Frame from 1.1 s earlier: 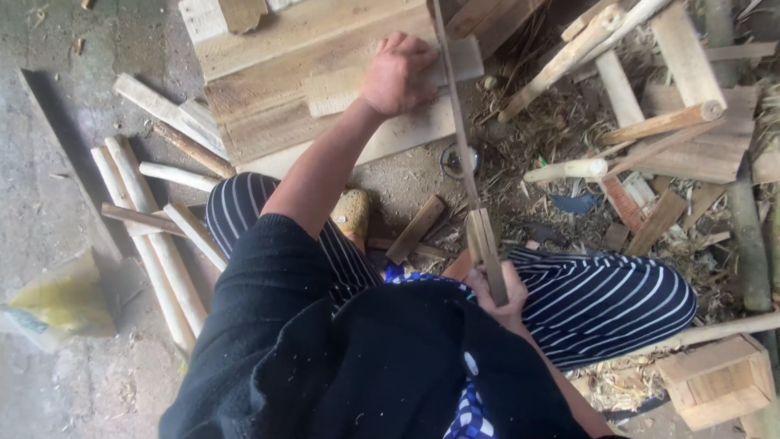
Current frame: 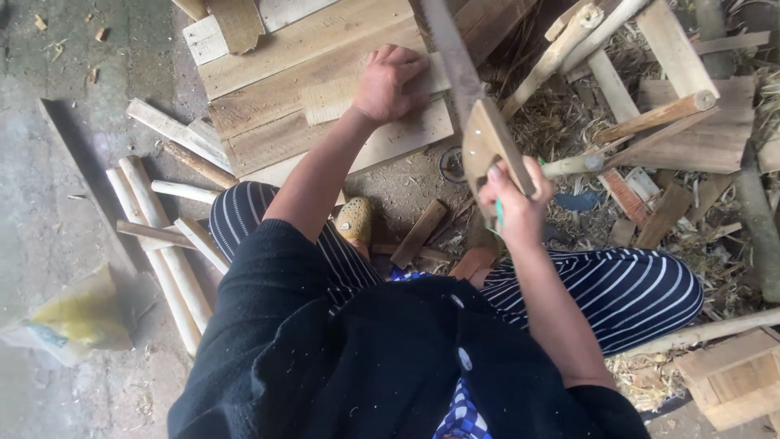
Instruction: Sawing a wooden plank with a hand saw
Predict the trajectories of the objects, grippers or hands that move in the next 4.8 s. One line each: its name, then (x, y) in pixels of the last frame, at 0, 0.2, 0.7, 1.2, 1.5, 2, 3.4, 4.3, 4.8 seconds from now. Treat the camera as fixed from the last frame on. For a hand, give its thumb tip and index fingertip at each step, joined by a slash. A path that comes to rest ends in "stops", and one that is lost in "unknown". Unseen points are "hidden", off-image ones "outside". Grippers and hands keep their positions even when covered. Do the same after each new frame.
hand saw with wooden handle: (473, 98) (518, 118) (466, 123) (457, 127) (455, 131) (459, 149) (460, 168) (552, 154) (583, 196)
left hand: (422, 87)/(429, 59) (422, 88)/(423, 52) (425, 92)/(418, 52) (428, 98)/(417, 54) (428, 98)/(417, 55) (426, 94)/(415, 63) (425, 92)/(417, 62) (425, 96)/(414, 41) (309, 176)/(334, 143)
right hand: (494, 168)/(494, 175) (521, 206)/(524, 209) (476, 205)/(479, 208) (466, 209)/(471, 212) (461, 215)/(469, 219) (463, 239)/(471, 245) (468, 265)/(478, 269) (575, 256)/(572, 249) (623, 302)/(613, 292)

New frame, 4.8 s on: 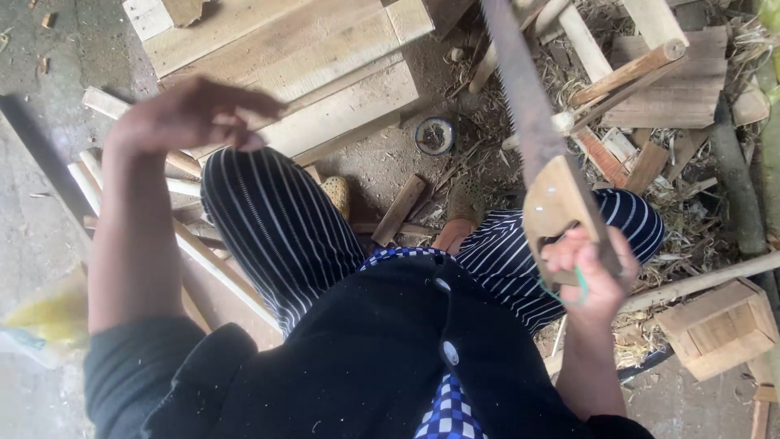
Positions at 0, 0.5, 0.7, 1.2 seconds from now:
hand saw with wooden handle: (544, 146) (731, 209) (742, 292) (725, 341)
left hand: (256, 141)/(284, 108) (330, 157)/(343, 141) (347, 142)/(361, 135) (327, 138)/(341, 134)
right hand: (587, 250)/(578, 240) (737, 350)/(723, 312) (744, 431)/(728, 375) outside/(696, 436)

